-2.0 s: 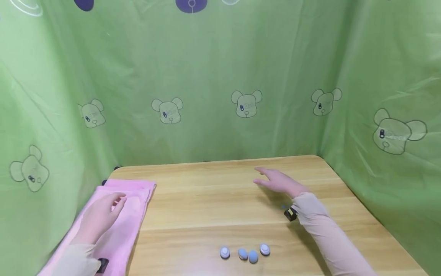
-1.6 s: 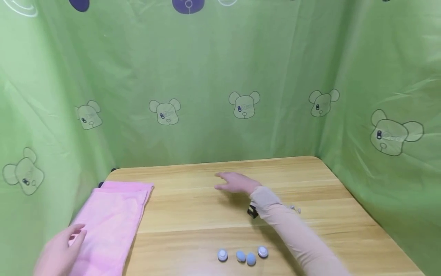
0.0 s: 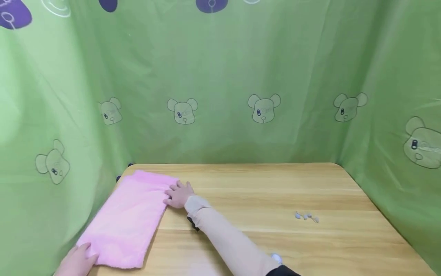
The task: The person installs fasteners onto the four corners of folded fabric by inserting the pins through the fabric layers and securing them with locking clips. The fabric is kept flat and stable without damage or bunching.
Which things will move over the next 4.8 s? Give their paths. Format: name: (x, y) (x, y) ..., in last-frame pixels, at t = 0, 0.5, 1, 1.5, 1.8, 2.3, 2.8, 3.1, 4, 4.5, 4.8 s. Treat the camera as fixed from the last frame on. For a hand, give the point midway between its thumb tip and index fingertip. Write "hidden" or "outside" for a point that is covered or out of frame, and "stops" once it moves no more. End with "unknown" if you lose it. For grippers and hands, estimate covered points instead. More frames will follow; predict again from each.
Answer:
pink folded fabric: (130, 217) (152, 208) (174, 201) (200, 198) (214, 198) (234, 202) (243, 205) (245, 202) stops
left hand: (108, 244) (129, 224) (150, 206) (176, 194) (190, 190) (207, 189) (213, 189) (216, 183) (265, 218) (269, 225) (268, 226)
right hand: (175, 194) (198, 192) (221, 195) (245, 204) (259, 210) (280, 222) (288, 229) (294, 215) (323, 212) (328, 219) (326, 220)

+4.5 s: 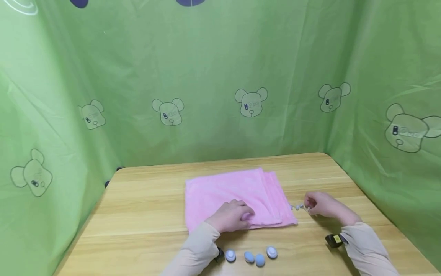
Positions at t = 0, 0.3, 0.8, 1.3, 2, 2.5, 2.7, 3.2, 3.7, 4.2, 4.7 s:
small blue-headed pin: (307, 209) (306, 208) (312, 207) (300, 197) (293, 195) (278, 193) (269, 193) (260, 195) (257, 195) hidden hidden
left hand: (262, 219) (261, 220) (261, 214) (262, 211) (269, 209) (261, 196) (258, 193) (259, 191) (262, 192) (265, 196) (254, 208)
right hand: (318, 209) (316, 209) (322, 208) (307, 195) (301, 194) (287, 190) (278, 189) (270, 184) (266, 185) (266, 192) (268, 190)

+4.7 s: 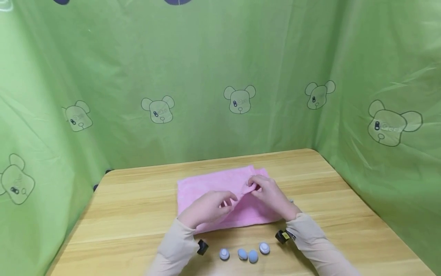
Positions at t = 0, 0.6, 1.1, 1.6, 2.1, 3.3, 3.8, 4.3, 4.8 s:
round blue locking clip: (225, 254) (228, 250) (231, 247) (228, 202) (227, 186) (236, 185) (238, 185) (242, 185) (242, 184)
left hand: (246, 206) (239, 253) (240, 246) (245, 203) (241, 181) (248, 179) (249, 179) (253, 180) (253, 180)

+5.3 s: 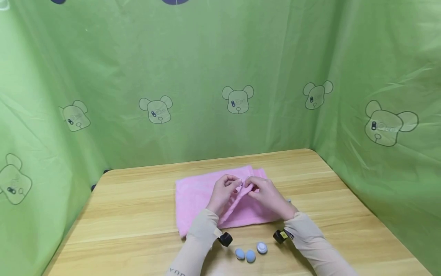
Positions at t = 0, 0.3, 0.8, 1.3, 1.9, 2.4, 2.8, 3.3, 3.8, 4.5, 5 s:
small blue-headed pin: hidden hidden hidden hidden (239, 181) (222, 182) stops
left hand: (251, 179) (252, 181) (254, 182) (254, 182) (242, 177) (228, 186) (220, 182) (223, 178) (255, 198) (269, 228) (267, 222)
right hand: (255, 188) (255, 188) (256, 187) (256, 185) (265, 171) (281, 162) (289, 160) (303, 169) (297, 193) (299, 200) (300, 201)

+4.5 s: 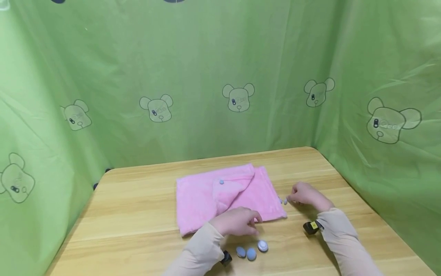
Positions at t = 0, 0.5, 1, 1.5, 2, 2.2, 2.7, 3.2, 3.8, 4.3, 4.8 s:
small blue-headed pin: (289, 199) (291, 199) (291, 200) (291, 200) (292, 196) (292, 190) (274, 198) (265, 194) (262, 189) hidden hidden
left hand: (270, 227) (268, 220) (267, 216) (264, 204) (261, 193) (261, 190) (258, 186) (259, 185) (267, 186) (271, 189) (271, 190)
right hand: (300, 199) (301, 199) (301, 200) (301, 199) (303, 194) (300, 190) (284, 197) (275, 194) (271, 187) (270, 180) (272, 184)

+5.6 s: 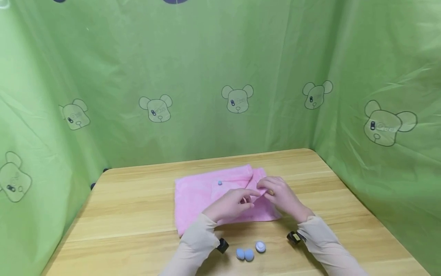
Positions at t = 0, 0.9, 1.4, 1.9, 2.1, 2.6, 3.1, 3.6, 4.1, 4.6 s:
round blue locking clip: (240, 254) (241, 254) (240, 249) (244, 225) (247, 208) (243, 180) (247, 180) (249, 182) stops
left hand: (268, 200) (254, 256) (254, 252) (257, 225) (260, 209) (255, 180) (259, 180) (260, 180) stops

